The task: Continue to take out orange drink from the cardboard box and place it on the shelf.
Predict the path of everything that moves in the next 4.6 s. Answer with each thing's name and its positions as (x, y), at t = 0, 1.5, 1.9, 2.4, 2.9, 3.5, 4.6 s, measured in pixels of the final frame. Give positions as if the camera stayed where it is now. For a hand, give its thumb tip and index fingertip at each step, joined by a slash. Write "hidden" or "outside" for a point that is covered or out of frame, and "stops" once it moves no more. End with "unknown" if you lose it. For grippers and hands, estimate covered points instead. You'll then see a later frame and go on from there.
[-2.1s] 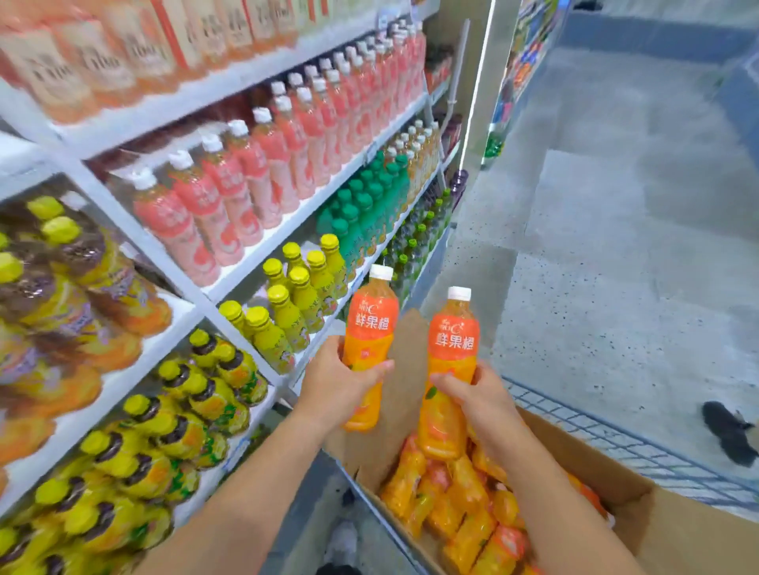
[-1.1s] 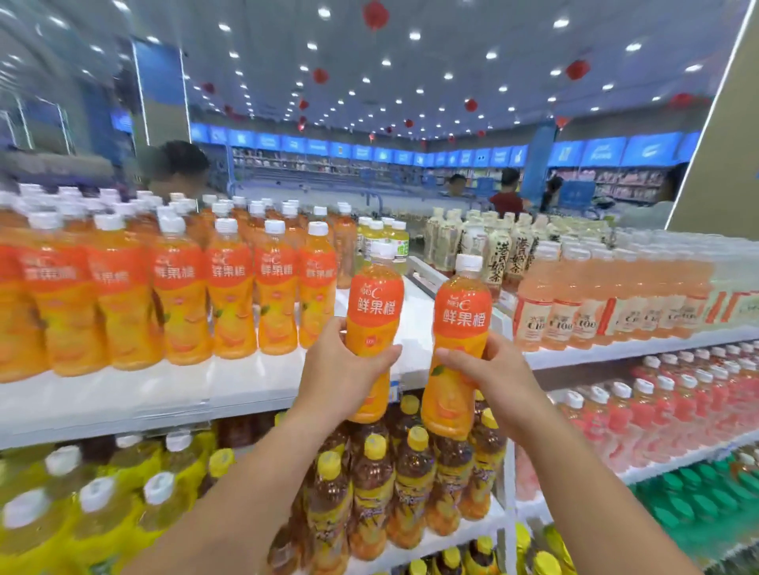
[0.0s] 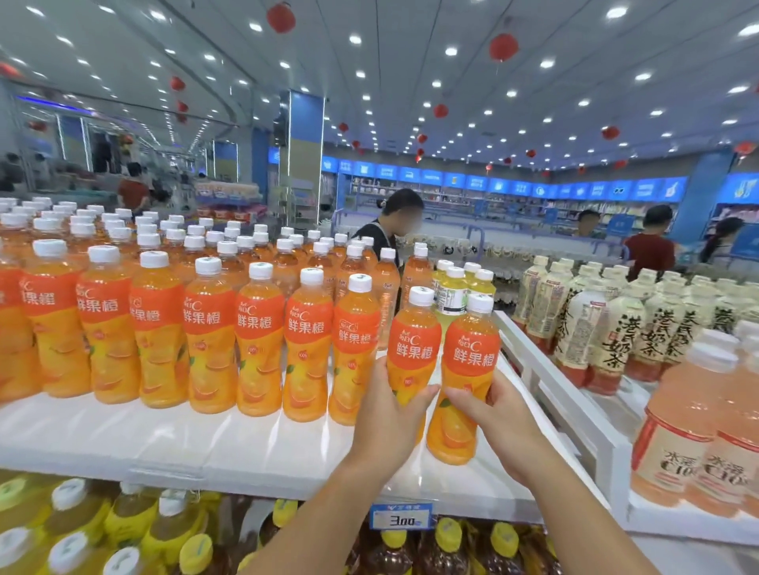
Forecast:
orange drink bottle: (412, 362) (407, 354) (408, 354) (409, 353) (412, 356) (396, 359) hidden
orange drink bottle: (465, 379) (457, 362) (454, 361) (455, 362) (456, 364) (443, 364) hidden
left hand: (438, 382)/(414, 346) (420, 393)/(386, 358) (421, 392)/(380, 348) (418, 392)/(390, 348) (419, 398)/(416, 371) (456, 477)/(445, 431) unknown
right hand: (445, 388)/(450, 372) (440, 400)/(447, 381) (437, 400)/(443, 380) (437, 399)/(445, 378) (454, 395)/(453, 387) (512, 491)/(520, 462) unknown

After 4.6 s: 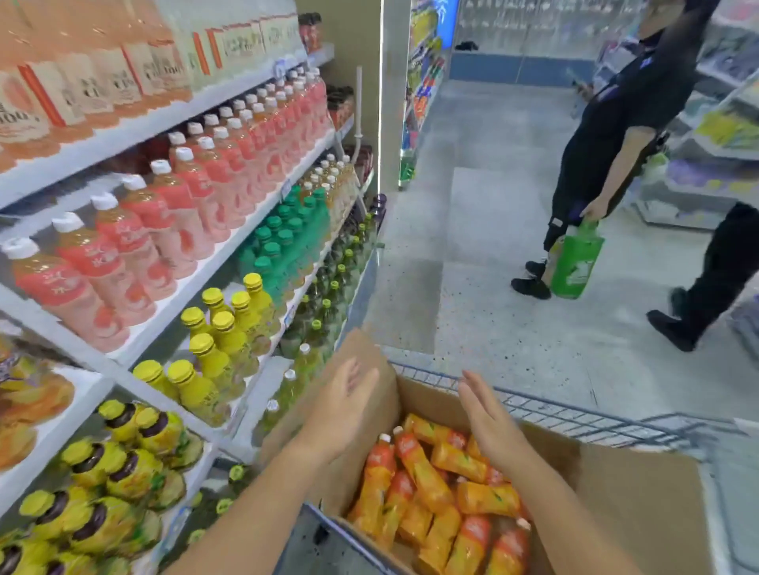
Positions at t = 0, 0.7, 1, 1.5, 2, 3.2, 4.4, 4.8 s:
orange drink bottle: (423, 472) (423, 472) (423, 472) (419, 467) (418, 475) (254, 390) outside outside
orange drink bottle: (489, 498) (489, 498) (489, 498) (500, 496) (489, 518) (361, 354) outside outside
left hand: (376, 370)/(361, 354) (443, 453)/(424, 450) (434, 456)/(415, 456) (432, 458)/(415, 467) (434, 487)/(421, 479) (280, 392)/(261, 380) outside outside
right hand: (460, 383)/(460, 367) (503, 503)/(512, 506) (499, 498)/(495, 501) (494, 479)/(503, 494) (471, 502)/(484, 508) (340, 377)/(359, 348) outside outside

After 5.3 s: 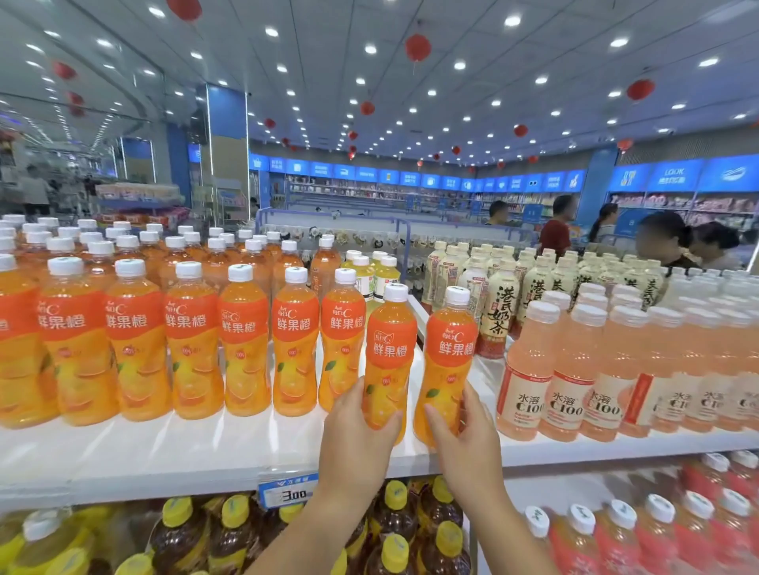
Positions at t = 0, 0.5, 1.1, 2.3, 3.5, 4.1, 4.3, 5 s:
orange drink bottle: (388, 363) (392, 349) (390, 339) (391, 341) (384, 348) stops
orange drink bottle: (446, 368) (436, 352) (431, 342) stops
left hand: (403, 407)/(388, 374) (401, 387)/(374, 358) (399, 375)/(379, 355) (399, 379)/(398, 373) outside unknown
right hand: (427, 401)/(441, 372) (424, 386)/(436, 364) (421, 374)/(434, 352) (422, 380)/(425, 358) outside unknown

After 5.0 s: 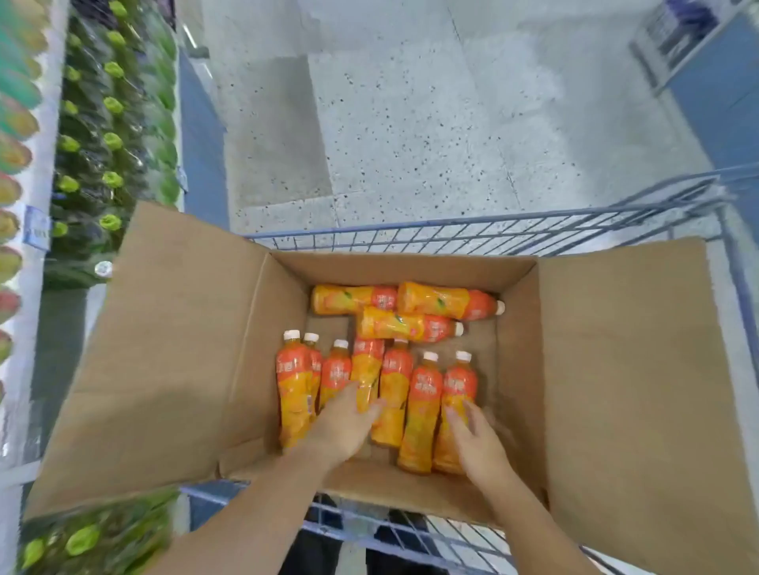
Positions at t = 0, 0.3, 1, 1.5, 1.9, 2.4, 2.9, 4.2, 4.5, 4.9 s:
orange drink bottle: (421, 411) (421, 411) (439, 412) (403, 406) (333, 380) hidden hidden hidden hidden hidden
orange drink bottle: (454, 411) (454, 411) (475, 410) (481, 424) (505, 421) hidden hidden hidden hidden hidden
left hand: (387, 396)/(364, 381) (421, 404)/(406, 394) (452, 419)/(433, 414) (420, 415)/(396, 400) (368, 377)/(323, 359) outside unknown
right hand: (449, 408)/(450, 401) (449, 407)/(473, 403) (457, 420)/(471, 416) (460, 432)/(471, 420) (462, 397)/(479, 372) outside unknown

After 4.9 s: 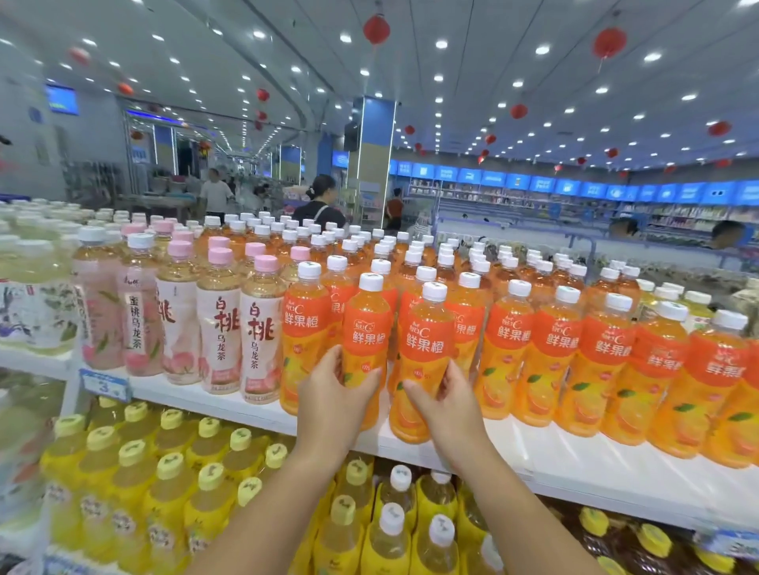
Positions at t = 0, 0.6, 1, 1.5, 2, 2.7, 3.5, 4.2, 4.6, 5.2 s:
orange drink bottle: (421, 362) (410, 357) (403, 352) stops
left hand: (381, 367)/(369, 356) (371, 381)/(348, 359) (370, 379)/(350, 357) (363, 374)/(354, 356) (363, 375)/(354, 354) (352, 373)/(342, 358) (403, 471)/(395, 436) unknown
right hand: (403, 379)/(415, 352) (395, 390)/(411, 368) (390, 383)/(403, 366) (387, 385)/(400, 367) (387, 386)/(399, 367) (396, 388)/(404, 370) (453, 478)/(465, 442) unknown

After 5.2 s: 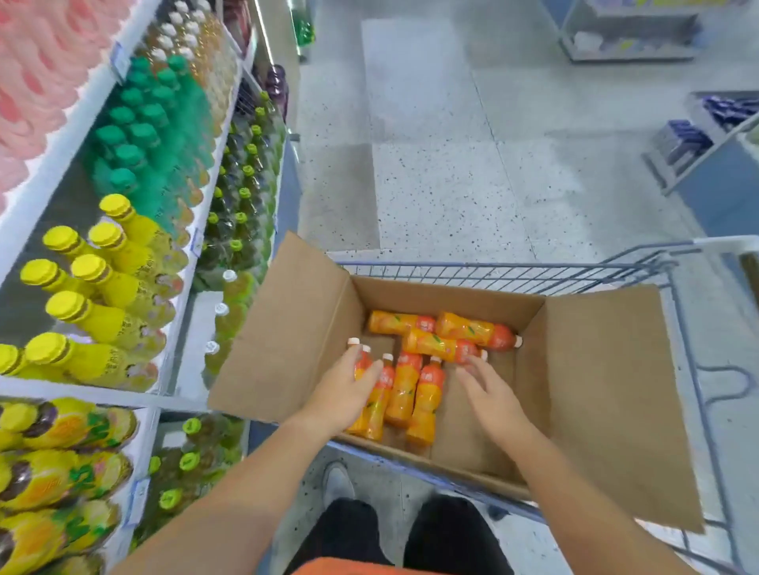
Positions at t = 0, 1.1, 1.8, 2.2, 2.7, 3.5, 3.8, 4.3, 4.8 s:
orange drink bottle: (356, 382) (353, 382) (362, 363) (327, 338) (241, 291) hidden hidden hidden hidden
orange drink bottle: (426, 403) (426, 398) (429, 389) (412, 347) (338, 258) hidden hidden hidden hidden
left hand: (387, 358)/(369, 345) (368, 383)/(343, 377) (377, 373)/(361, 358) (356, 343)/(323, 315) (276, 292)/(229, 259) unknown
right hand: (458, 368)/(464, 355) (412, 396)/(424, 400) (415, 396)/(425, 391) (398, 359)/(407, 349) (317, 275)/(328, 260) unknown

